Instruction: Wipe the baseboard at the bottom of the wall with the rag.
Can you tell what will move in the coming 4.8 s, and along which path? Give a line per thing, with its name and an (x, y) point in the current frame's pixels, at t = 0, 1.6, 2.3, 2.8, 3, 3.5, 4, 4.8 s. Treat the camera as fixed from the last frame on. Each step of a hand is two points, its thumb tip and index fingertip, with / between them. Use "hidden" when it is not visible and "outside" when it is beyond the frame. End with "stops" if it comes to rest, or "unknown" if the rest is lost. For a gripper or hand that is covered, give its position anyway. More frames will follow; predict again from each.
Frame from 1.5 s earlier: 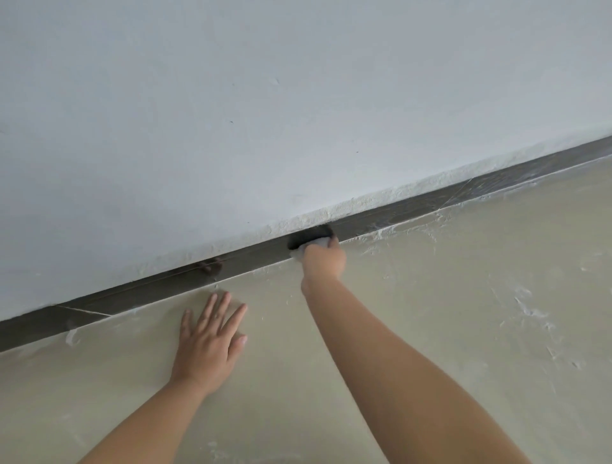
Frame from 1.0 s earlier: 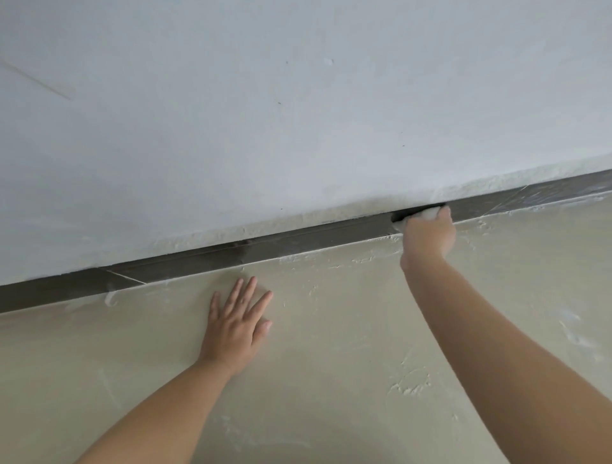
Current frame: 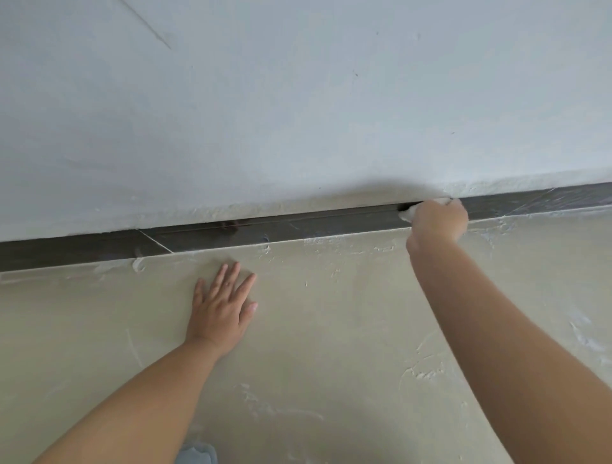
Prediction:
folded light gray rag: (421, 208) (556, 223) (577, 227) (604, 220) (607, 224) outside outside outside
left hand: (251, 301)/(247, 281) (406, 258)/(401, 258) (499, 265)/(474, 258) (536, 249)/(493, 257) (531, 252)/(498, 248) (502, 254)/(482, 244) (503, 254)/(483, 245) (497, 257)/(480, 239)
right hand: (414, 210)/(424, 201) (559, 226)/(560, 224) (595, 237)/(587, 219) (604, 223)/outside (605, 226)/outside outside outside outside

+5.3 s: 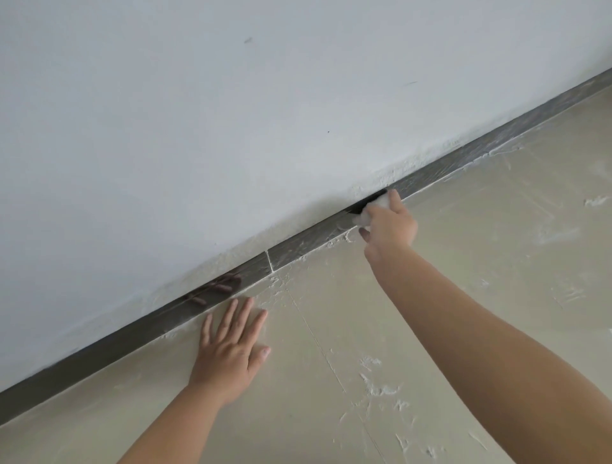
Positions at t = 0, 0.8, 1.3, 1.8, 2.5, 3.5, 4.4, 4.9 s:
folded light gray rag: (374, 209) (394, 195) (374, 205) (341, 229) (341, 223) (256, 279) (263, 274) (340, 222)
left hand: (264, 331)/(257, 305) (265, 334)/(258, 308) (265, 331)/(258, 307) (264, 330)/(258, 305) (253, 363)/(249, 336) (242, 360)/(244, 344) (237, 374)/(237, 349) (260, 352)/(262, 329)
right hand: (366, 218)/(385, 193) (391, 201)/(408, 182) (364, 217)/(384, 195) (336, 241)/(357, 212) (333, 238)/(353, 205) (244, 299)/(272, 258) (250, 292)/(279, 251) (339, 232)/(351, 202)

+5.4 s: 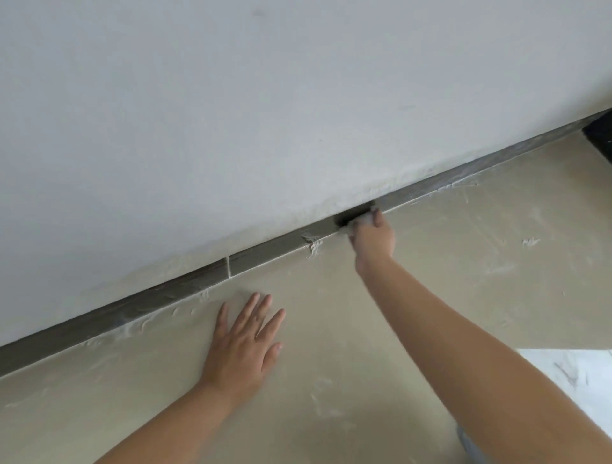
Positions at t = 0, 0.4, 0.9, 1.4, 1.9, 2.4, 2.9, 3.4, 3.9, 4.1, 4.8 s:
folded light gray rag: (361, 221) (402, 202) (448, 216) (452, 212) (468, 182) (480, 178) (495, 163) (474, 174) (460, 180) (489, 167) (437, 192)
left hand: (277, 328)/(275, 312) (335, 305)/(318, 298) (400, 265)/(364, 249) (390, 264)/(371, 256) (394, 260)/(375, 255) (385, 259)/(362, 252) stops
right hand: (354, 231)/(374, 211) (402, 208)/(413, 188) (455, 216)/(448, 204) (459, 215)/(456, 199) (477, 182)/(475, 163) (473, 182)/(483, 173) (495, 167)/(505, 157) (470, 184)/(484, 169) (458, 188)/(470, 172) (487, 177)/(501, 159) (437, 198)/(447, 177)

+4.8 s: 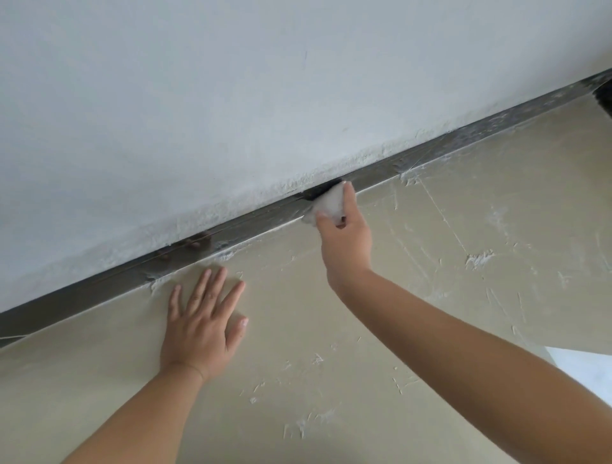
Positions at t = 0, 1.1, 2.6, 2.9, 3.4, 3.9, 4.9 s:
folded light gray rag: (328, 204) (379, 204) (313, 204) (262, 224) (169, 261) (250, 221) (154, 277)
left hand: (244, 303)/(236, 284) (212, 341)/(212, 315) (212, 338)/(212, 312) (182, 354)/(182, 326) (130, 376)/(126, 348) stops
right hand: (323, 215)/(345, 182) (374, 211)/(385, 199) (311, 217)/(333, 183) (255, 232)/(285, 201) (159, 274)/(199, 237) (244, 232)/(276, 203) (129, 288)/(179, 250)

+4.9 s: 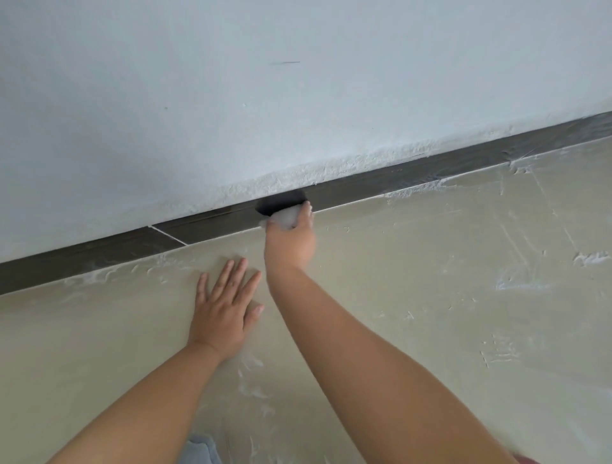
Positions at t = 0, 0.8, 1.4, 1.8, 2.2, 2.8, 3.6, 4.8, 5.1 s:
folded light gray rag: (286, 216) (343, 201) (309, 199) (396, 185) (515, 133) (602, 174) outside outside outside
left hand: (259, 289)/(251, 273) (261, 291)/(254, 273) (262, 296)/(254, 271) (265, 289)/(257, 270) (361, 278)/(364, 277) (488, 217)/(474, 217) (534, 204)/(518, 180) (553, 191)/(532, 186) (551, 190)/(530, 182)
right hand: (270, 219)/(305, 199) (331, 204)/(359, 190) (296, 208)/(323, 186) (396, 187)/(407, 177) (500, 139)/(516, 121) (598, 177)/(610, 151) outside outside outside

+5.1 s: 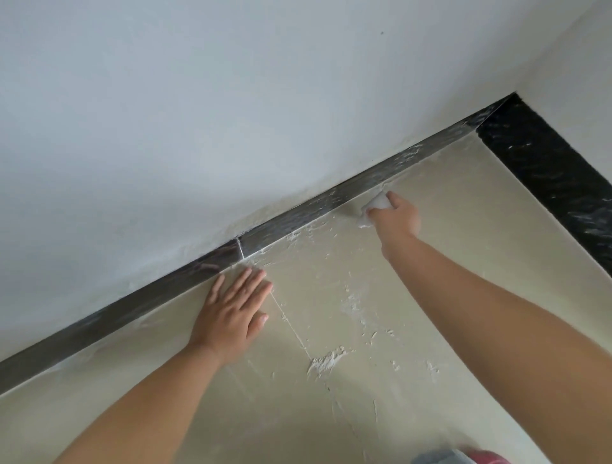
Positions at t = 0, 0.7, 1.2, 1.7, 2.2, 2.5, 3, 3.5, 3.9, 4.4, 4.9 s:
folded light gray rag: (377, 206) (338, 202) (373, 183) (400, 161) (385, 169) (422, 154) (431, 142) (373, 188) (419, 155) (326, 208) (276, 234)
left hand: (265, 299)/(264, 278) (267, 301)/(265, 277) (268, 303)/(267, 279) (268, 303)/(267, 279) (270, 301)/(268, 278) (269, 303)/(267, 281) (269, 301)/(267, 279) (267, 303)/(267, 280) (268, 304)/(267, 280) (267, 302)/(267, 280) (249, 315)/(246, 306)
right hand: (372, 208)/(389, 189) (333, 215)/(354, 189) (369, 194)/(388, 170) (391, 169)/(410, 146) (380, 173)/(402, 154) (415, 162)/(438, 137) (428, 146)/(449, 130) (367, 191)/(383, 173) (412, 163)/(433, 146) (316, 212)/(336, 189) (266, 243)/(287, 215)

